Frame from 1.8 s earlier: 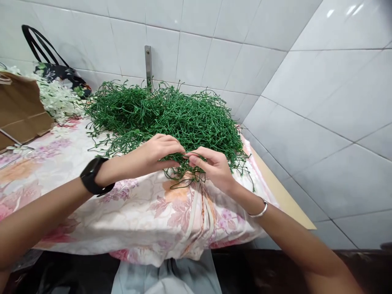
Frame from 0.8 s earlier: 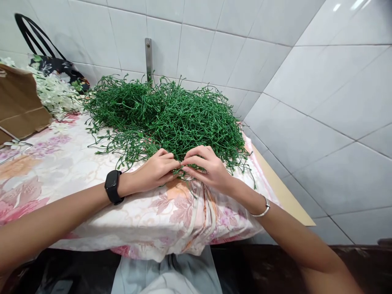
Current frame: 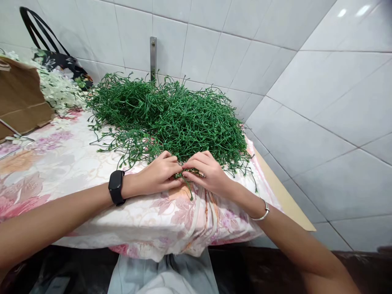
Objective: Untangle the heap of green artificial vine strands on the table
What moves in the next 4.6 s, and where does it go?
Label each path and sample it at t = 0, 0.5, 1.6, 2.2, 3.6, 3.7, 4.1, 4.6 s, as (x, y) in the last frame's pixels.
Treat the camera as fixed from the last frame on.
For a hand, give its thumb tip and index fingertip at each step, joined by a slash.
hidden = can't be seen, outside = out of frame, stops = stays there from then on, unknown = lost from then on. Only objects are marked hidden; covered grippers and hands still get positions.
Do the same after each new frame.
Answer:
left hand: (184, 180)/(179, 178) (186, 169)/(181, 172) (174, 168)/(175, 165) (181, 173)/(180, 171) (189, 161)/(184, 165) stops
right hand: (186, 173)/(184, 169) (190, 166)/(193, 169) (196, 160)/(202, 167) (185, 184)/(189, 175) (202, 149)/(207, 160) (202, 149)/(206, 159) stops

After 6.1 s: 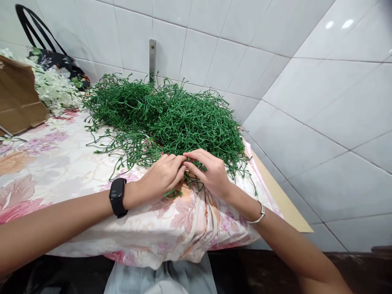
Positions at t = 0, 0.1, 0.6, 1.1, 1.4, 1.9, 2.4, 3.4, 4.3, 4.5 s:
green artificial vine sprig: (177, 187) (177, 187) (176, 187) (179, 189) (180, 189) (175, 189) (169, 179) (172, 181) (177, 182) (177, 182)
left hand: (184, 168)/(186, 163) (183, 168)/(185, 164) (182, 165)/(182, 166) (180, 170)/(178, 174) (182, 170)/(179, 175) (179, 173)/(177, 179) (169, 153)/(171, 151) (176, 165)/(181, 154) (185, 182)/(187, 170) (184, 182)/(185, 174)
right hand: (188, 163)/(185, 155) (189, 163)/(185, 155) (195, 162)/(193, 158) (198, 164)/(202, 169) (200, 161)/(204, 168) (230, 141)/(231, 152) (213, 145)/(210, 141) (194, 175)/(190, 171) (190, 179)/(187, 171) (190, 180)/(189, 174)

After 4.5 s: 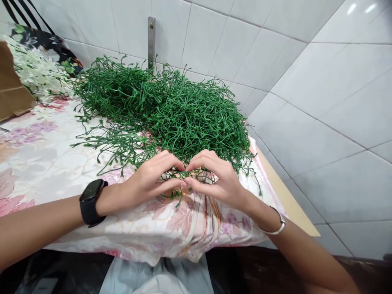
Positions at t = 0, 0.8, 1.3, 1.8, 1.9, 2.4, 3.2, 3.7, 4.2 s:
green artificial vine sprig: (175, 181) (172, 185) (168, 188) (166, 190) (165, 190) (167, 187) (171, 178) stops
left hand: (183, 181)/(184, 172) (179, 175)/(179, 172) (178, 175)/(175, 178) (177, 174)/(178, 172) (178, 173)/(178, 169) (182, 176)/(179, 162) (179, 179)/(185, 164) (175, 179)/(186, 164) (176, 181)/(186, 168)
right hand: (189, 179)/(189, 173) (190, 170)/(184, 164) (192, 169)/(198, 173) (234, 137)/(228, 137) (225, 142)/(218, 140) (202, 159)/(197, 148) (193, 176)/(193, 180) (202, 164)/(203, 175) (200, 160)/(199, 169)

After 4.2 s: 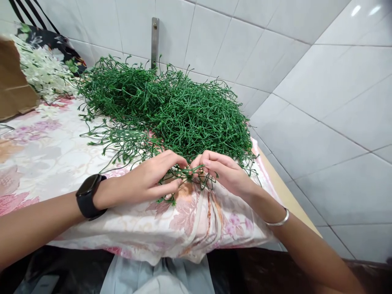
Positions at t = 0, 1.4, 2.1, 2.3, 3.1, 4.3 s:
green artificial vine sprig: (176, 177) (176, 185) (176, 186) (169, 184) (175, 184) hidden
left hand: (180, 181)/(190, 168) (183, 172)/(175, 176) (184, 169)/(177, 176) (176, 163)/(169, 171) (171, 157)/(183, 155) unknown
right hand: (204, 160)/(202, 169) (203, 163)/(206, 168) (209, 157)/(212, 167) (256, 133)/(249, 148) (214, 156)/(211, 154) (177, 164)/(163, 152)

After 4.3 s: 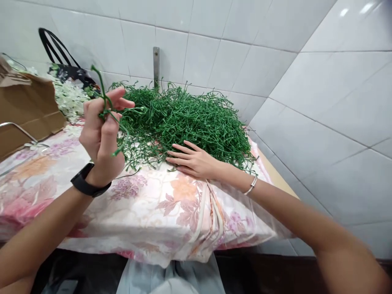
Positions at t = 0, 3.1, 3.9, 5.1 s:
green artificial vine sprig: hidden (20, 20) (199, 64) hidden
right hand: (180, 169)/(167, 159) (174, 170)/(165, 148) (94, 167)/(86, 133) (199, 155)/(199, 159)

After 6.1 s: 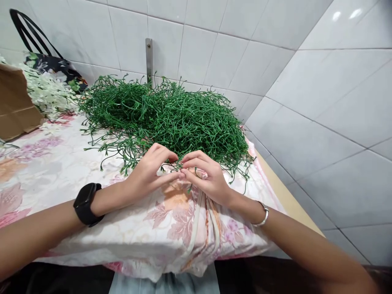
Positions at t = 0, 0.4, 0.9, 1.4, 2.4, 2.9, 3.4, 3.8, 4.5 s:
green artificial vine sprig: (180, 168) (180, 168) (180, 168) (179, 166) (180, 169) (180, 167) (184, 165) (168, 160) (157, 164)
left hand: (181, 174)/(179, 161) (179, 171)/(180, 160) (179, 172)/(181, 163) (175, 170)/(177, 162) (176, 172)/(176, 169) (175, 169)/(174, 170) (174, 167)/(175, 168) (167, 155)/(166, 161) (173, 162)/(177, 162)
right hand: (186, 172)/(183, 171) (187, 175)/(190, 176) (185, 176)/(188, 174) (182, 172)/(179, 166) (184, 173)/(189, 175) (190, 166)/(194, 171) (194, 161)/(201, 162) (235, 125)/(231, 129) (182, 170)/(185, 158)

